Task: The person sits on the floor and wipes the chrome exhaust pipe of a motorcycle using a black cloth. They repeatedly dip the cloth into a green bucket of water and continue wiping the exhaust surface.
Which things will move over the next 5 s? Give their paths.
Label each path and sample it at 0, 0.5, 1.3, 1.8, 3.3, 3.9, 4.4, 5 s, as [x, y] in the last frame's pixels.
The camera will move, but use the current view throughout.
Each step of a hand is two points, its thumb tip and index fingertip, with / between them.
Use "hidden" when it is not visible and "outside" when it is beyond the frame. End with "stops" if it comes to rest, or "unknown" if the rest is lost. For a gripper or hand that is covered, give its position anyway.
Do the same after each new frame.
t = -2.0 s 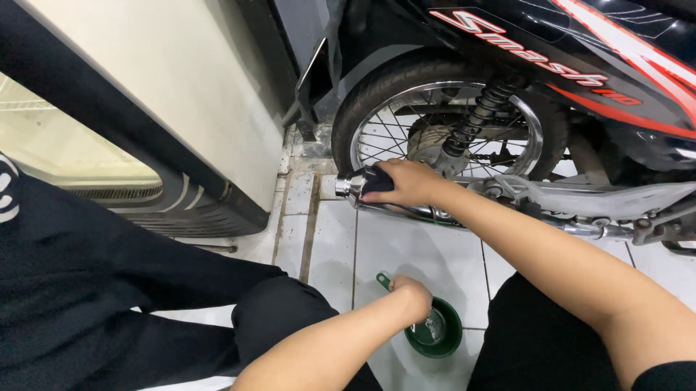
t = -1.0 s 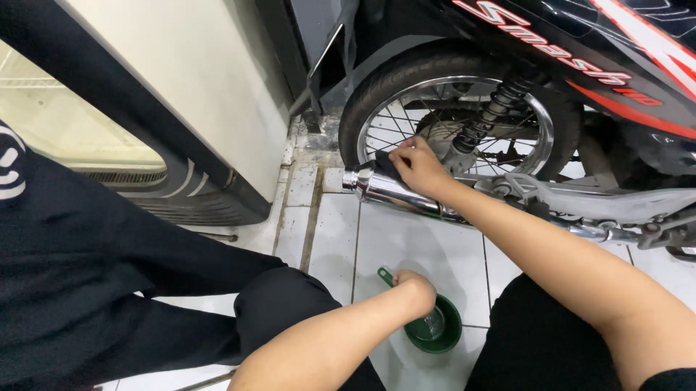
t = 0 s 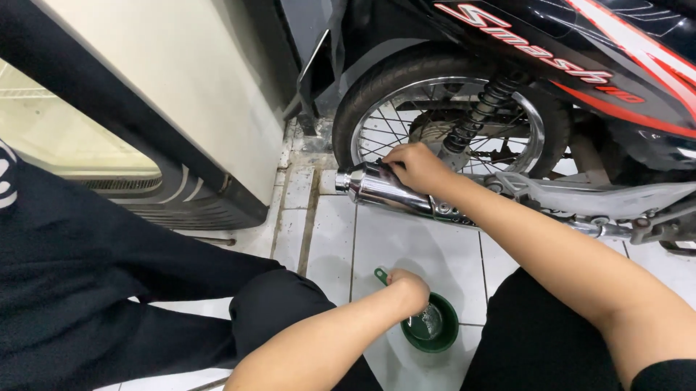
black cloth: [390, 166] [400, 160] [469, 198] [455, 186] [473, 194] [476, 218] [445, 190] [454, 191]
left hand: [399, 302]/[405, 299] [402, 295]/[412, 293] [426, 296]/[422, 302] [424, 299]/[420, 303] [418, 300]/[415, 303] [420, 301]/[416, 302] [421, 297]/[419, 299] [422, 296]/[420, 301]
right hand: [392, 164]/[385, 164] [395, 187]/[389, 188] [457, 196]/[452, 193] [443, 204]/[440, 202] [468, 206]/[468, 202] [460, 223]/[459, 221] [443, 219]/[447, 221] [433, 212]/[436, 212]

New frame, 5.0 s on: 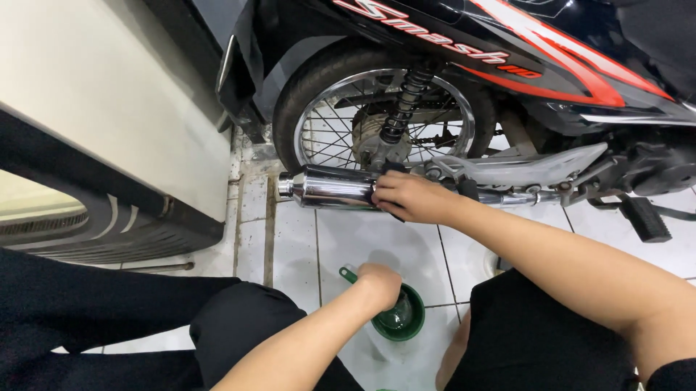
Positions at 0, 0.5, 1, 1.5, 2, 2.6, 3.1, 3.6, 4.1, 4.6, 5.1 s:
black cloth: [394, 180] [387, 185] [394, 184] [387, 188] [389, 183] [388, 187] [389, 200] [395, 187] [406, 185] [421, 212] [434, 213]
left hand: [384, 287]/[383, 292] [385, 287]/[383, 297] [387, 289]/[387, 295] [383, 287]/[386, 293] [381, 285]/[386, 289] [378, 288]/[386, 295] [374, 288]/[382, 295] [376, 284]/[383, 292] [379, 289]/[383, 294] [371, 300]/[384, 296] [374, 298]/[381, 296]
right hand: [376, 204]/[380, 204] [383, 181]/[381, 178] [384, 184]/[383, 181] [384, 205]/[388, 207] [388, 213]/[389, 215] [381, 210]/[383, 212] [380, 198]/[382, 199] [382, 190]/[383, 188] [395, 196]/[396, 193] [427, 211]/[426, 213] [430, 201]/[430, 203]

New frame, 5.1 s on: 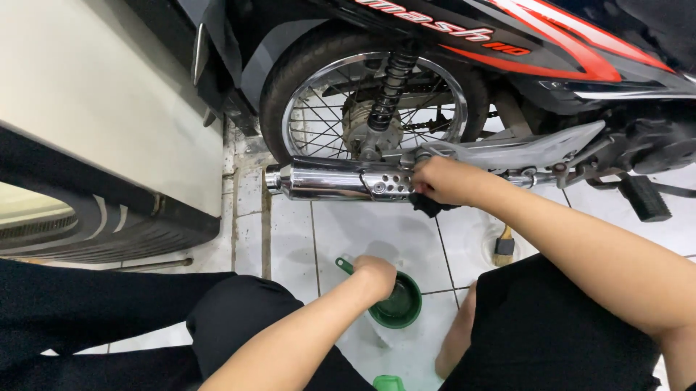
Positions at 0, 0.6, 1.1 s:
black cloth: [428, 202] [382, 191] [392, 186]
left hand: [372, 288]/[378, 287] [376, 301]/[382, 294] [390, 299]/[394, 296]
right hand: [424, 190]/[424, 192] [378, 210]/[383, 179] [390, 185]/[383, 179]

